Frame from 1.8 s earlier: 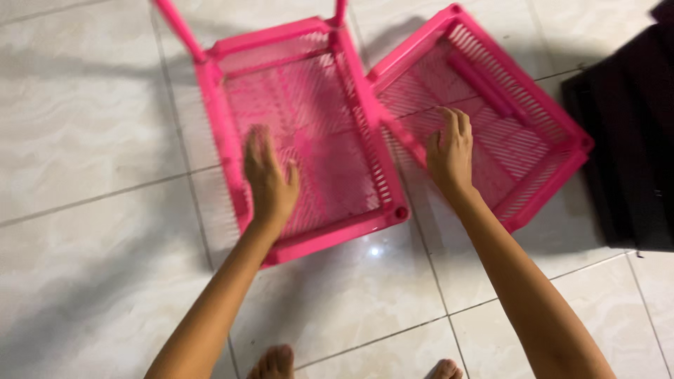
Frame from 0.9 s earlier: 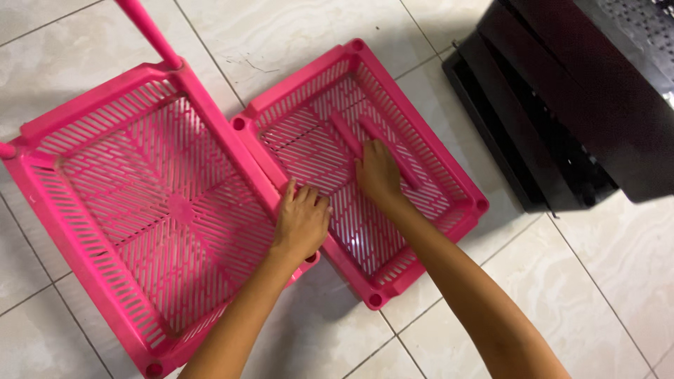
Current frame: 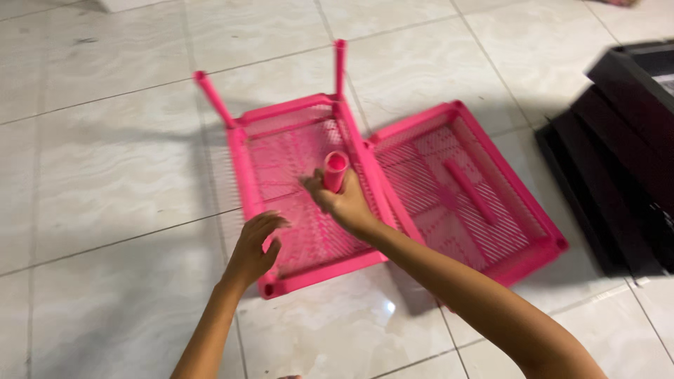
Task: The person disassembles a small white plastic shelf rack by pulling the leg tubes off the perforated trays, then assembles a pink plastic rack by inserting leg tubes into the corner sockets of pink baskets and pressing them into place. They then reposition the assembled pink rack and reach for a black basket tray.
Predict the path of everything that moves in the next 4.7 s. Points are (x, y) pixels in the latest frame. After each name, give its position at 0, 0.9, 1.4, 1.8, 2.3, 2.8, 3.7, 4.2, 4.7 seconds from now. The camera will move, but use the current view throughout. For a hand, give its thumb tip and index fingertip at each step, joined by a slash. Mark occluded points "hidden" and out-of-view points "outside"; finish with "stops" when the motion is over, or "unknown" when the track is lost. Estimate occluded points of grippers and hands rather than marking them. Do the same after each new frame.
pink basket with upright legs: (305, 192) (338, 167) (315, 174) (315, 174) (315, 174) (315, 174) (315, 174) (313, 177) (309, 175)
pink leg tube: (334, 179) (334, 234) (312, 254) (302, 278) (280, 274) (248, 272) stops
pink leg tube: (470, 191) (470, 191) (470, 191) (470, 191) (470, 191) (467, 190) (463, 188) (424, 208) (410, 226)
left hand: (278, 242)/(290, 223) (332, 280)/(321, 229) (314, 272)/(302, 217) (332, 266)/(321, 276) (311, 261)/(300, 256) (430, 245)/(428, 199) (411, 233)/(427, 203) (373, 257)/(376, 227) (375, 262)/(375, 237)
right hand: (308, 184)/(321, 195) (324, 225)/(337, 245) (303, 252)/(310, 260) (309, 262)/(296, 265) (280, 284)/(279, 270) (418, 224)/(415, 199) (435, 214)/(433, 208) (402, 198)/(408, 225) (390, 219)/(398, 237)

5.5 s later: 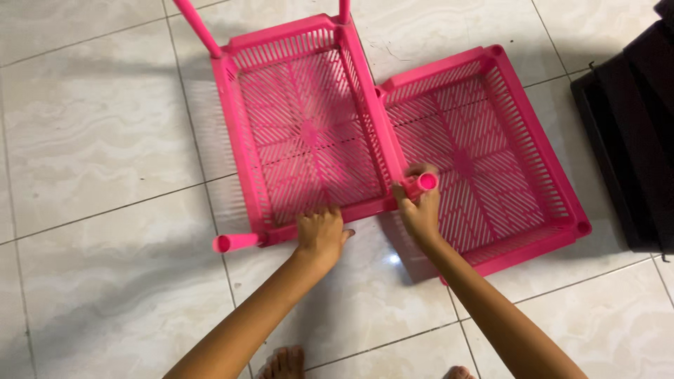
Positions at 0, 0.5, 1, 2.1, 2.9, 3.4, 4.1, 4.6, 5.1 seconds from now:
pink basket with upright legs: (309, 134) (304, 137) (309, 151) (286, 167) stops
pink perforated basket tray: (463, 164) (463, 164) (463, 164) (466, 137) outside outside (243, 43) (256, 72) (248, 79)
pink leg tube: (238, 242) (267, 245) (400, 240) (399, 204) stops
pink leg tube: (416, 186) (422, 162) (441, 75) (389, 38) (389, 38) (389, 38) (389, 38) hidden hidden
left hand: (350, 233)/(331, 214) (346, 213)/(335, 212) (293, 145)/(270, 128) (325, 194)/(322, 172) (384, 0)/(383, 4) (271, 47)/(275, 45) (112, 78)/(147, 74) (157, 97)/(172, 95) (156, 103)/(177, 106)
right hand: (399, 186)/(413, 182) (364, 193)/(372, 187) (414, 130)/(412, 120) (507, 181)/(520, 179) (594, 77)/(622, 66) (422, 22)/outside (450, 33)/(460, 2) (431, 48)/(440, 26) (441, 56)/(447, 38)

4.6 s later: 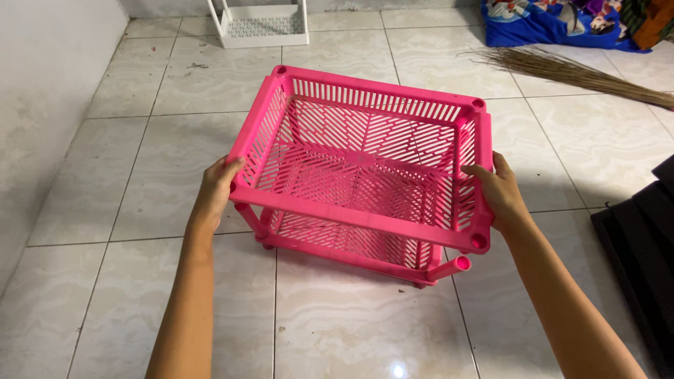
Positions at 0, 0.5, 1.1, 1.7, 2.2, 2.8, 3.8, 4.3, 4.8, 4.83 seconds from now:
pink perforated basket tray: (361, 159) (365, 165) (368, 170) (370, 177) (366, 176) (358, 175) (383, 176) (375, 177) (364, 174) (364, 174)
left hand: (241, 158)/(249, 158) (241, 162)/(252, 167) (236, 167)/(245, 176) (235, 173)/(244, 181) (219, 181)/(227, 182) (198, 195)/(217, 181) (229, 194)/(249, 187) (221, 195)/(239, 185) (198, 194)/(218, 178) (198, 194)/(218, 178)
right hand: (467, 167)/(475, 152) (475, 175)/(480, 162) (480, 182)/(486, 170) (487, 187)/(489, 177) (486, 181)/(484, 171) (486, 175)/(479, 165) (526, 190)/(513, 177) (514, 187)/(494, 186) (504, 175)/(482, 178) (504, 176)/(482, 178)

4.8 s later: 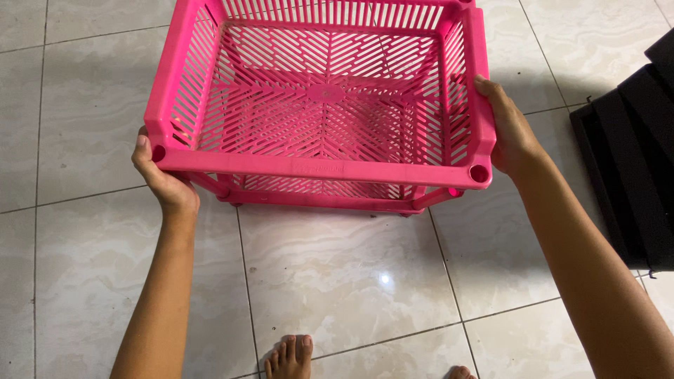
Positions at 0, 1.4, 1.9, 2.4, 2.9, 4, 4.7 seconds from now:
pink perforated basket tray: (325, 94) (312, 93) (289, 90) (285, 92) (300, 95) (390, 82) (419, 95)
pink leg tube: (436, 197) (430, 198) (416, 192) (420, 192) (424, 191) hidden hidden
left hand: (139, 140)/(161, 119) (117, 157)/(132, 128) (398, 202)/(401, 154) (410, 187)/(447, 152) (409, 192)/(436, 146) (297, 163)/(290, 152) (337, 204)/(331, 192)
right hand: (482, 80)/(459, 87) (470, 163)/(443, 169) (451, 153)/(421, 156) (422, 194)/(409, 184) (498, 114)/(504, 97) (283, 171)/(263, 143) (288, 120)/(312, 44)

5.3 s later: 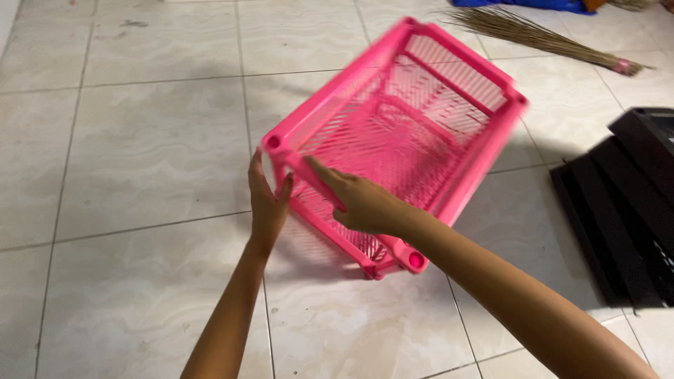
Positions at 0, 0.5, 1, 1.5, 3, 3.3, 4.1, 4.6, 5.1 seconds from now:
pink basket with upright legs: (374, 184) (365, 172) (379, 177) (379, 177) (379, 177) (379, 177) (298, 171) (299, 156) (289, 173)
pink perforated basket tray: (398, 142) (379, 121) (398, 115) (403, 116) (355, 108) (347, 106) (295, 116) (290, 103) (282, 117)
pink leg tube: hidden hidden hidden hidden hidden hidden (412, 132) (403, 170) (379, 220)
left hand: (288, 173)/(262, 155) (285, 183)/(282, 171) (324, 200)/(318, 182) (324, 206)/(320, 185) (363, 239)/(348, 208) (381, 235)/(380, 222) (257, 237)/(253, 227) (197, 180)/(144, 184) (344, 196)/(375, 188)
right hand: (343, 213)/(311, 151) (361, 208)/(318, 169) (305, 194)/(299, 172) (313, 208)/(304, 180) (371, 201)/(374, 200) (404, 116)/(408, 179) (420, 101)/(448, 65) (417, 126)/(411, 134) (454, 104)/(463, 163)

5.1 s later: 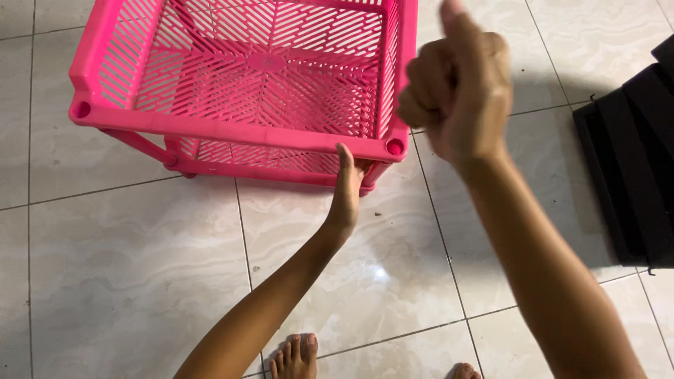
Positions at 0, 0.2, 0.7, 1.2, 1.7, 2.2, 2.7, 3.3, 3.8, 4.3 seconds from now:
pink basket with upright legs: (276, 124) (276, 124) (283, 134) (278, 121) (276, 122) (276, 122) (271, 113) (395, 168) (384, 158) (383, 177)
pink perforated basket tray: (266, 62) (266, 63) (273, 74) (263, 48) (259, 61) (263, 59) (273, 63) (416, 117) (395, 161) (386, 161)
pink leg tube: (375, 174) (374, 176) (364, 199) (226, 197) (219, 209) (219, 209) (364, 218) (501, 227) (485, 248) (470, 269)
pink leg tube: hidden hidden hidden (381, 146) (373, 166) (373, 166) hidden hidden hidden hidden
left hand: (338, 150)/(375, 140) (334, 154)/(372, 144) (324, 175)/(354, 181) (167, 113)/(176, 120) (339, 164)/(346, 131) (344, 156)/(354, 125) (291, 138)/(276, 158) (315, 82)/(275, 52) (294, 152)/(291, 140) (271, 169)/(270, 163)
right hand: (451, 26)/(464, 104) (370, 66)/(385, 118) (396, 93)/(396, 138) (406, 107)/(405, 102) (462, 9)/(440, 77) (408, 50)/(403, 106) (361, 143)/(344, 156) (533, 134)/(545, 121) (513, 195)/(523, 190) (509, 222)/(519, 203)

